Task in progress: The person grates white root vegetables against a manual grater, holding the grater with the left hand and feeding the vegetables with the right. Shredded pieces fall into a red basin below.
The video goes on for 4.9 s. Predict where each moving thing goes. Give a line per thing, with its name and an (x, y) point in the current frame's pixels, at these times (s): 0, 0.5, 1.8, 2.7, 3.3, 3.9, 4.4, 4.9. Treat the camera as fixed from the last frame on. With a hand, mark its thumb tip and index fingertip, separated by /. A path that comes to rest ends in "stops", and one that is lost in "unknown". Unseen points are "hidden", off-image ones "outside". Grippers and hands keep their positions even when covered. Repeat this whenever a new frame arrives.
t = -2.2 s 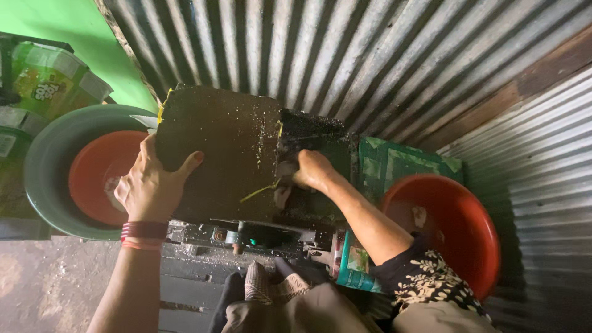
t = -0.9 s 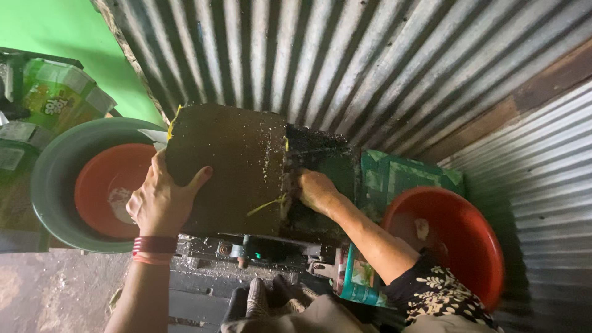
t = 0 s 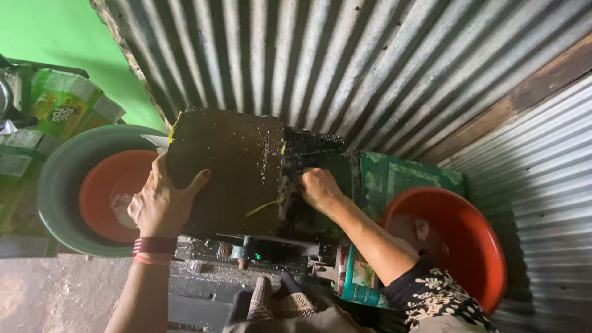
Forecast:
right hand: (311, 189)/(312, 190) (300, 191)/(302, 191) (398, 237)/(410, 222) (313, 195)/(311, 191) (315, 189)/(315, 189) (308, 193)/(306, 191) (302, 194)/(298, 194) (309, 187)/(309, 188)

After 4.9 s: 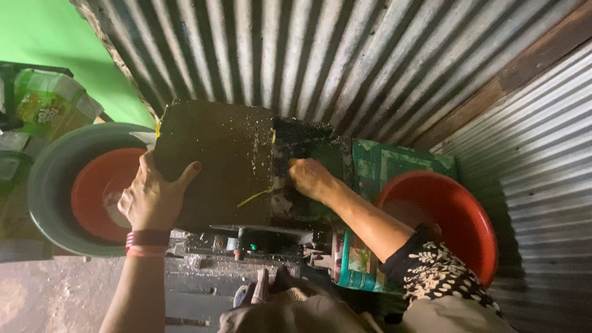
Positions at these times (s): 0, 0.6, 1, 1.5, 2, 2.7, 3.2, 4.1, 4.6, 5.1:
white peeled root vegetable chunk: hidden hidden hidden (422, 218) (295, 162) hidden hidden hidden hidden hidden
right hand: (300, 178)/(300, 180) (285, 186)/(286, 186) (399, 202)/(399, 190) (429, 216)/(423, 196) (301, 171)/(293, 148) (292, 176)/(285, 162) (299, 183)/(297, 180) (291, 183)/(289, 181) (287, 190)/(300, 185) (286, 182)/(288, 183)

